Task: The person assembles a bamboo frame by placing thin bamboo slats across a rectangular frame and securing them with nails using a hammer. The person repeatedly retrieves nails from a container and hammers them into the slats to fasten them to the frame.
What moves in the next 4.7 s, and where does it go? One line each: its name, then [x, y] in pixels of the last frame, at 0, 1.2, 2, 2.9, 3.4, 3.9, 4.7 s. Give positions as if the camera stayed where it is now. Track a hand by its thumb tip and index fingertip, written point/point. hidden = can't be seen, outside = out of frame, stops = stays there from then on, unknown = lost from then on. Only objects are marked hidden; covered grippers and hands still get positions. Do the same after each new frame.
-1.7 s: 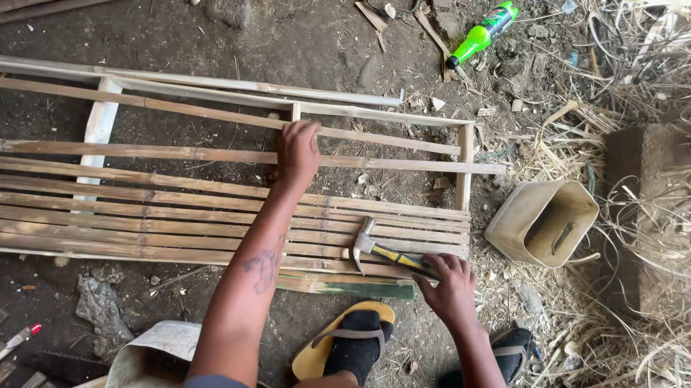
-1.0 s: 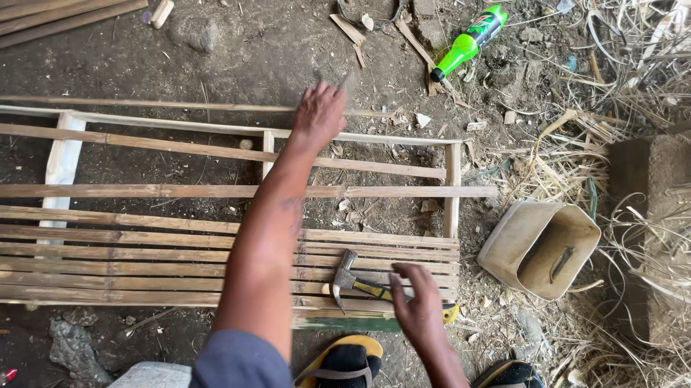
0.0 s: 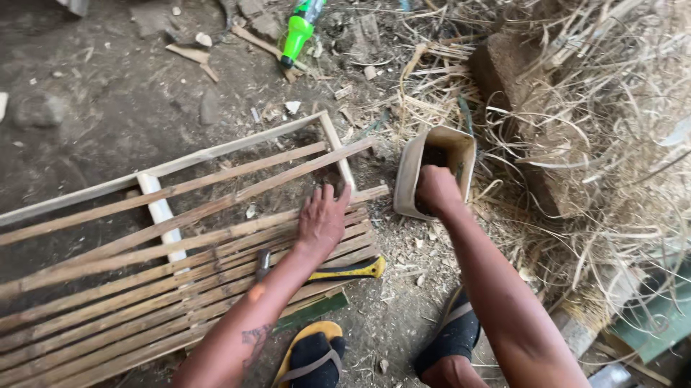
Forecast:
claw hammer with yellow and black handle: [322, 273] [322, 273] [367, 249] [380, 210] [385, 219] [386, 219] [363, 221]
thin bamboo slat: [184, 245] [119, 279] [148, 269] [166, 249] [170, 249] [170, 251] [162, 255]
left hand: [332, 207]/[345, 183] [325, 213]/[340, 200] [332, 181]/[334, 174] [347, 178]/[346, 182] [324, 187]/[324, 193] [328, 188]/[324, 196] [322, 194]/[321, 198]
right hand: [422, 180]/[421, 178] [347, 214]/[349, 212] [371, 277]/[383, 275] [380, 237]/[387, 247] [391, 242]/[380, 257] [390, 246]/[384, 263] [368, 249]/[371, 255]

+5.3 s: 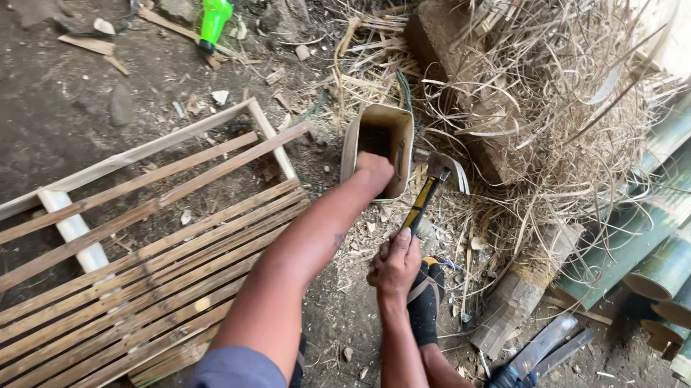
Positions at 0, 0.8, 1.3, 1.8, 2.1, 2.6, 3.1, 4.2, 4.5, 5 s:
claw hammer with yellow and black handle: [423, 203] [330, 197] [167, 297] [127, 312] [137, 310] [178, 304] [126, 310] [228, 306] [252, 294] [252, 294]
thin bamboo slat: [146, 252] [146, 252] outside outside outside [2, 327] [11, 322] [105, 276] stops
left hand: [379, 179]/[381, 178] [266, 198]/[267, 195] [106, 275]/[105, 273] [121, 271]/[124, 271] [121, 270]/[123, 268] [114, 282]/[106, 274] [117, 278]/[109, 274] [102, 283]/[97, 270] [329, 232]/[336, 214] [312, 237]/[319, 228]
right hand: [406, 233]/[394, 243] [329, 231]/[325, 244] [193, 312]/[216, 309] [168, 327]/[193, 320] [169, 326]/[196, 316] [208, 322]/[235, 321] [153, 319]/[179, 313] [268, 304]/[270, 286] [374, 196]/[379, 189] [372, 172]/[368, 169]

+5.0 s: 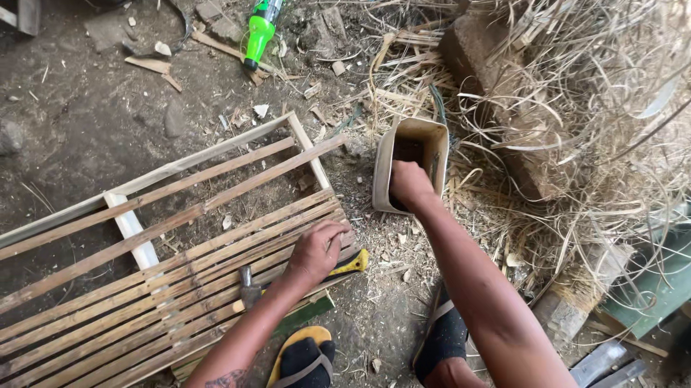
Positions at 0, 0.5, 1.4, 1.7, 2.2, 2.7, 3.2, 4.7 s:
claw hammer with yellow and black handle: [297, 280] [297, 280] [297, 280] [297, 280] [297, 280] [343, 195] [343, 176] [351, 211]
thin bamboo slat: [146, 198] [146, 198] [23, 260] [40, 275] [142, 287] [127, 275] [130, 271] [141, 256]
left hand: [341, 235]/[348, 227] [320, 233]/[318, 216] [109, 269]/[110, 268] [105, 270]/[102, 270] [194, 238]/[192, 230] [161, 243]/[167, 227] [187, 236]/[185, 224] [318, 182]/[319, 181]
right hand: [398, 176]/[394, 173] [348, 201]/[349, 195] [230, 181]/[238, 175] [244, 193]/[257, 185] [297, 254]/[302, 237] [329, 196]/[336, 198] [325, 180]/[330, 182] [356, 242]/[365, 248]

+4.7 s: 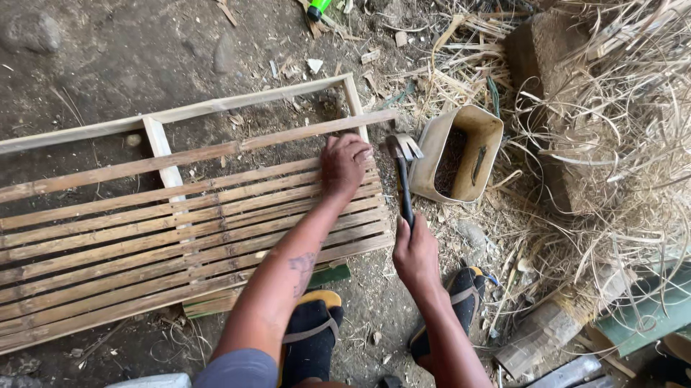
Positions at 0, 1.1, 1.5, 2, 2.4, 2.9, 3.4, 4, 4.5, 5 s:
claw hammer with yellow and black handle: [405, 189] [409, 178] [495, 201] [495, 199] [506, 192] [489, 182] [408, 172] [391, 175] [394, 178] [407, 170]
thin bamboo slat: [194, 155] [194, 155] [194, 155] [194, 155] [194, 155] [194, 155] [199, 164] [191, 167] [191, 174] [200, 159]
left hand: [364, 154]/[366, 154] [354, 157]/[354, 155] [443, 186]/[441, 188] [450, 175]/[451, 174] [453, 180]/[454, 182] [461, 170]/[458, 171] [317, 116]/[316, 119] [296, 128]/[290, 135] [291, 128]/[288, 130] [359, 129]/[360, 125]
right hand: [401, 222]/[406, 229] [407, 203]/[402, 219] [481, 227]/[463, 237] [483, 220]/[465, 231] [493, 220]/[474, 230] [478, 210]/[460, 223] [405, 194]/[402, 215] [386, 198]/[388, 219] [390, 198]/[389, 218] [400, 199]/[395, 218]

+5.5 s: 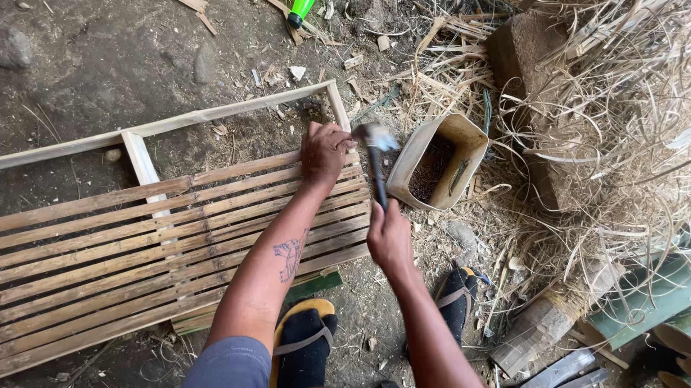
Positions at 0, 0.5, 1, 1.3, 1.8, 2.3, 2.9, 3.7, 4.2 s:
claw hammer with yellow and black handle: [377, 175] [387, 186] [395, 181] [397, 185] [376, 180] [404, 192] [505, 212] [308, 216] [213, 246]
thin bamboo slat: [173, 203] [173, 203] [173, 203] [173, 203] [173, 203] [173, 203] [173, 203] [173, 203] [42, 265]
thin bamboo slat: [175, 184] [174, 190] [170, 191] [169, 190] [167, 189] [168, 187] [140, 182] stops
left hand: [348, 144]/[350, 145] [327, 149]/[330, 157] [330, 150]/[331, 156] [329, 152]/[332, 155] [328, 155]/[333, 153] [332, 154]/[337, 146] [428, 180]/[428, 179] [236, 233]/[235, 225] [164, 227]/[164, 225]
right hand: [376, 208]/[376, 221] [385, 219]/[386, 234] [387, 219]/[388, 230] [384, 225]/[384, 233] [376, 212]/[377, 215] [393, 222]/[388, 231] [481, 240]/[465, 251] [319, 247]/[322, 259] [226, 268]/[247, 270]

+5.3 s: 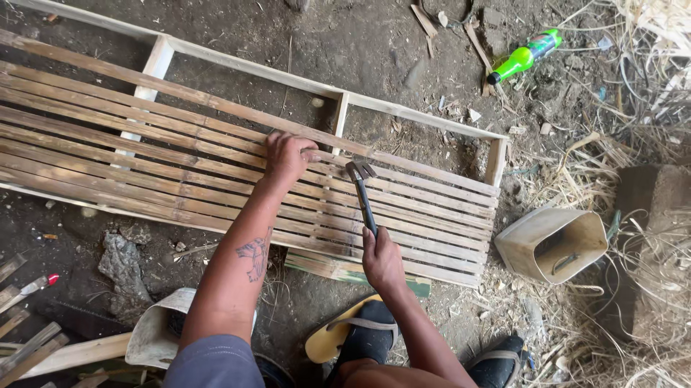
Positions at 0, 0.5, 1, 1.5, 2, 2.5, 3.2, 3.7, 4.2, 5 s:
claw hammer with yellow and black handle: [364, 203] [357, 183] [362, 178] [401, 230] [597, 313] [597, 324] [469, 228] [369, 183] [362, 172] [373, 198]
thin bamboo slat: [238, 130] [232, 128] [236, 131] [254, 133] stops
left hand: [320, 156]/[316, 148] [322, 154]/[321, 152] [320, 154]/[320, 153] [313, 155]/[313, 144] [556, 271]/[559, 273] [550, 281]/[545, 281] [385, 185]/[387, 180] [338, 145]/[339, 143] [339, 144]/[340, 142] [328, 152]/[327, 142]
right hand: [366, 228]/[374, 241] [360, 210]/[370, 222] [365, 207]/[370, 216] [402, 256]/[405, 267] [573, 325]/[545, 324] [574, 335]/[548, 334] [462, 259]/[452, 277] [371, 209]/[378, 222] [365, 204]/[375, 213] [376, 224]/[383, 241]

